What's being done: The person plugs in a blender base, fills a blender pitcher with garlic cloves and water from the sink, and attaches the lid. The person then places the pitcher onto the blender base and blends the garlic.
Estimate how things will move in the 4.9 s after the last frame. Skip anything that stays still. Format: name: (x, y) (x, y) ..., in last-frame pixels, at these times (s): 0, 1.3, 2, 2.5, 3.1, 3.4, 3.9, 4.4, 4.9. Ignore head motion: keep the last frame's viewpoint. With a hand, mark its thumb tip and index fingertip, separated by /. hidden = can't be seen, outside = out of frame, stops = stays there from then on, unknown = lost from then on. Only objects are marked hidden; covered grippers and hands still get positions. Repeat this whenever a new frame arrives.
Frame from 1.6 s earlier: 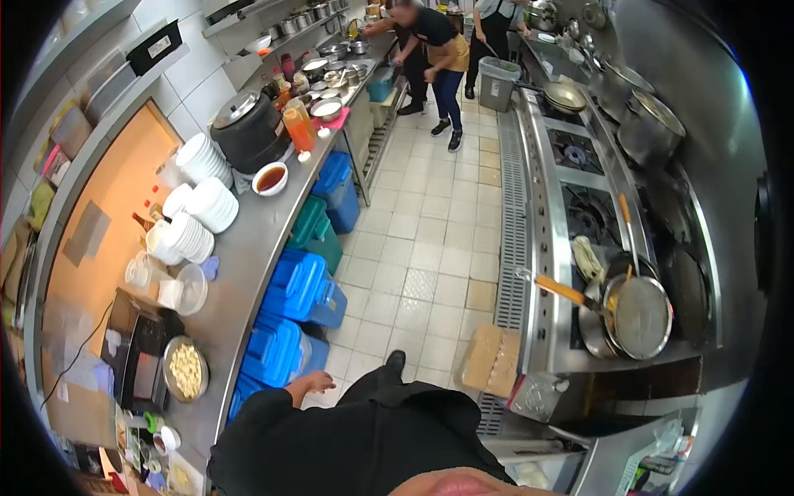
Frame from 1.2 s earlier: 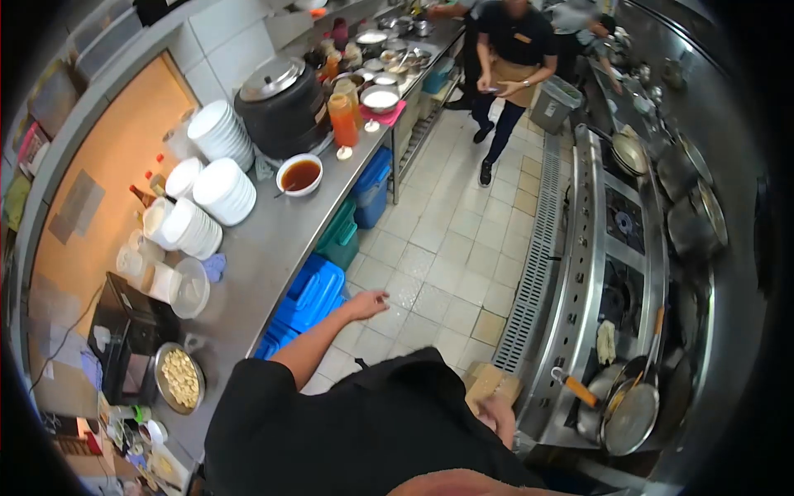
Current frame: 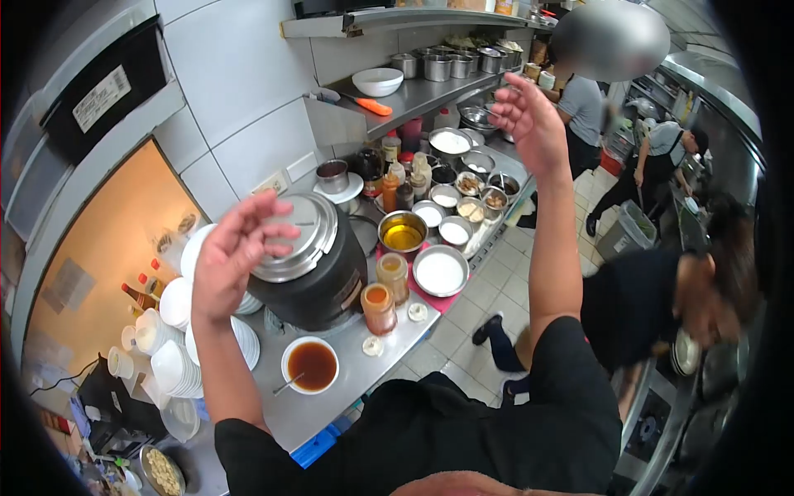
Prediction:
cream and black blender base: (335, 5) outside outside outside outside outside (382, 58) hidden hidden
left hand: (260, 243)/(271, 196) outside outside outside outside outside (308, 18)/(80, 132) unknown
right hand: (530, 87)/(507, 80) outside outside outside outside outside (396, 55)/(403, 35) outside unknown

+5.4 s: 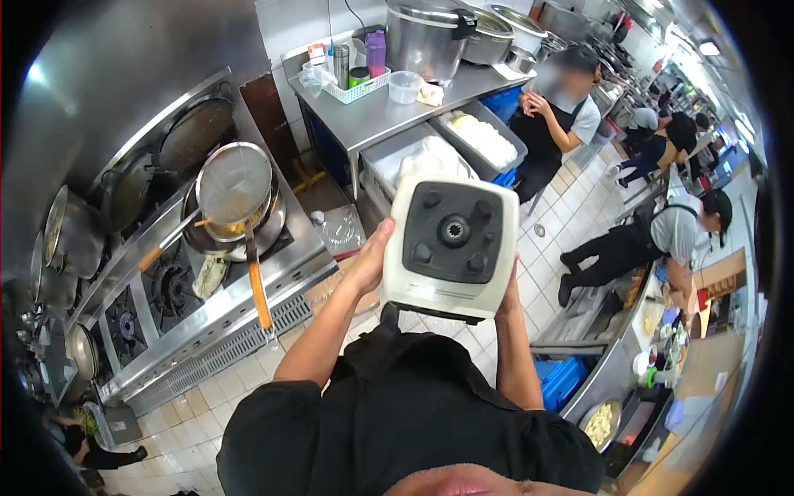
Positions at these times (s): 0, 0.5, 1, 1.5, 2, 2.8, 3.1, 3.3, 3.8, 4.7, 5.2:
cream and black blender base: (450, 248) (420, 162) (394, 115) (372, 106) (377, 120) (377, 113) (366, 105) (364, 97) (357, 104) (365, 81) (369, 86)
left hand: (388, 220)/(405, 219) (354, 163)/(379, 159) (357, 105)/(370, 111) (348, 87)/(351, 99) (338, 96)/(339, 108) (334, 88)/(330, 99) (344, 93)/(341, 103) (328, 107)/(341, 110) (333, 128)/(342, 129) (368, 80)/(348, 68) (369, 88)/(353, 70)
right hand: (517, 255)/(482, 245) (453, 152)/(455, 129) (417, 97)/(408, 109) (398, 94)/(385, 107) (402, 100)/(391, 110) (400, 94)/(389, 104) (393, 91)/(386, 106) (377, 75)/(384, 86) (368, 81)/(381, 74) (378, 82)/(380, 87) (397, 80)/(395, 81)

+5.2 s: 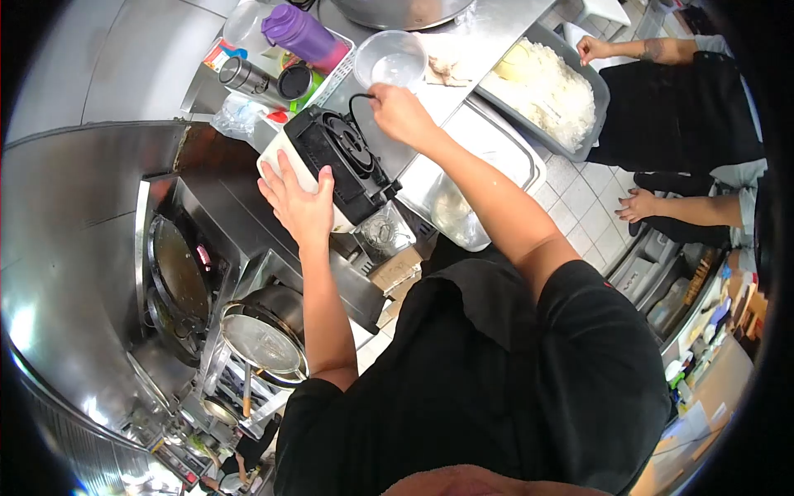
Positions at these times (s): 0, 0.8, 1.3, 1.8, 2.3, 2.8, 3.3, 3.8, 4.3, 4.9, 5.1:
cream and black blender base: (325, 167) (321, 167) (318, 166) (325, 162) (322, 164) (326, 176) (331, 177) (311, 173) (311, 172) (306, 190) (308, 182)
black power cord with plug: (354, 124) (421, 138) (439, 113) (426, 144) (512, 182) (500, 77) (446, 96) (400, 126) (400, 135) (408, 163) (408, 157)
left hand: (328, 171)/(279, 152) (326, 165)/(278, 151) (325, 164)/(277, 151) (324, 161)/(275, 152) (325, 160)/(275, 154) (339, 135)/(309, 118) (302, 114)/(285, 104) (237, 185)/(259, 157) (266, 183)/(289, 163) (246, 192)/(262, 184) (243, 184)/(257, 177)
right hand: (373, 102)/(371, 98) (383, 179)/(372, 175) (340, 101)/(341, 104) (449, 176)/(448, 173) (534, 125)/(505, 127) outside (480, 108)/(482, 100) (369, 205)/(370, 165) (375, 170)/(378, 167) (376, 172)/(373, 179) (376, 160)/(369, 170)

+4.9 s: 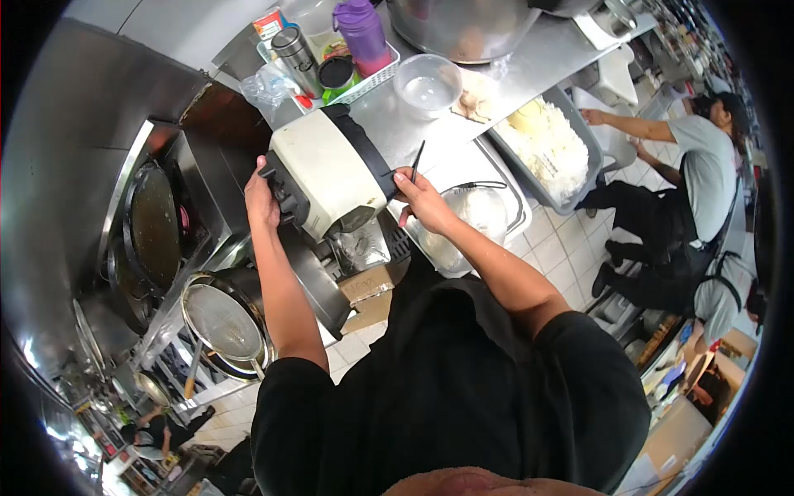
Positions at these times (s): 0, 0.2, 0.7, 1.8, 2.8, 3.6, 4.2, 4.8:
cream and black blender base: (329, 171) (329, 165) (332, 161) (345, 152) (360, 147) (358, 140) stops
black power cord with plug: (428, 174) (426, 169) (434, 166) (474, 136) (457, 141) (494, 115) (556, 107) (565, 174)
left hand: (261, 158)/(277, 157) (261, 150)/(274, 149) (265, 154)/(275, 149) (285, 135)/(282, 135) (324, 117)/(296, 125) (388, 198)/(336, 167) (489, 76)/(497, 57) (473, 134)/(490, 116)
right hand: (397, 174)/(390, 180) (398, 164)/(387, 172) (404, 158)/(390, 163) (456, 127)/(455, 144) (419, 137)/(410, 129) (512, 127)/(517, 120) (601, 174)/(602, 179) (690, 195)/(686, 186)

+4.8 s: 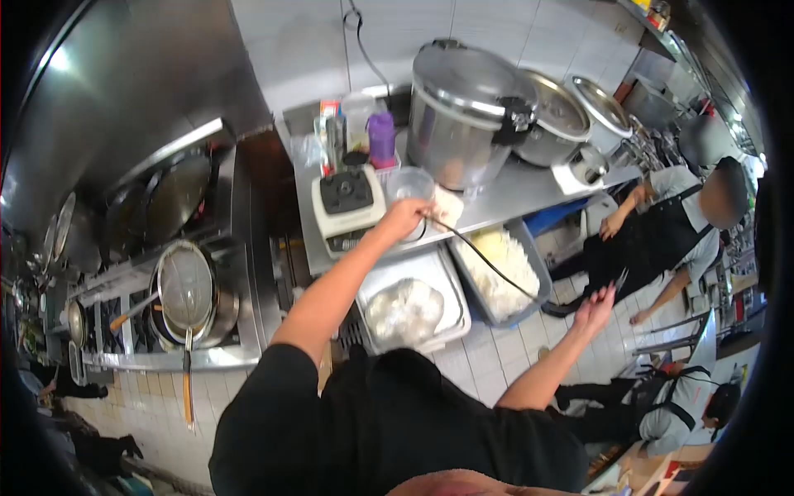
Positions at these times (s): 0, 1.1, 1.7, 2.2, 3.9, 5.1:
black power cord with plug: (484, 258) (407, 72) (378, 53) (386, 48) hidden hidden
left hand: (420, 214)/(435, 206) (286, 346)/(288, 348) (272, 324)/(275, 330) (261, 361)/(265, 368) unknown
right hand: (612, 288)/(608, 282) outside outside outside unknown

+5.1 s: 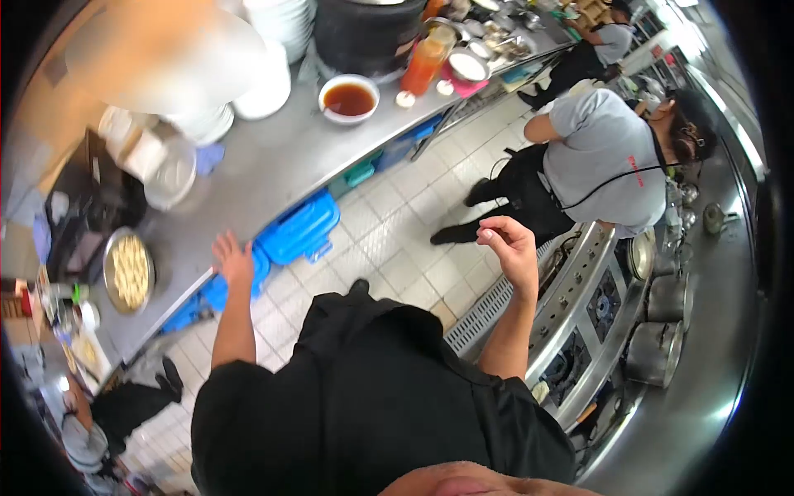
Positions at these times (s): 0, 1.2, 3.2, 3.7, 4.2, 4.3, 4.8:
clear blender pitcher: hidden outside hidden hidden outside (358, 24) (284, 142)
black pitcher lid: hidden hidden hidden hidden hidden (310, 89) (230, 207)
left hand: (251, 244)/(228, 232) (341, 226)/(320, 234) unknown
right hand: (484, 233)/(481, 225) outside unknown

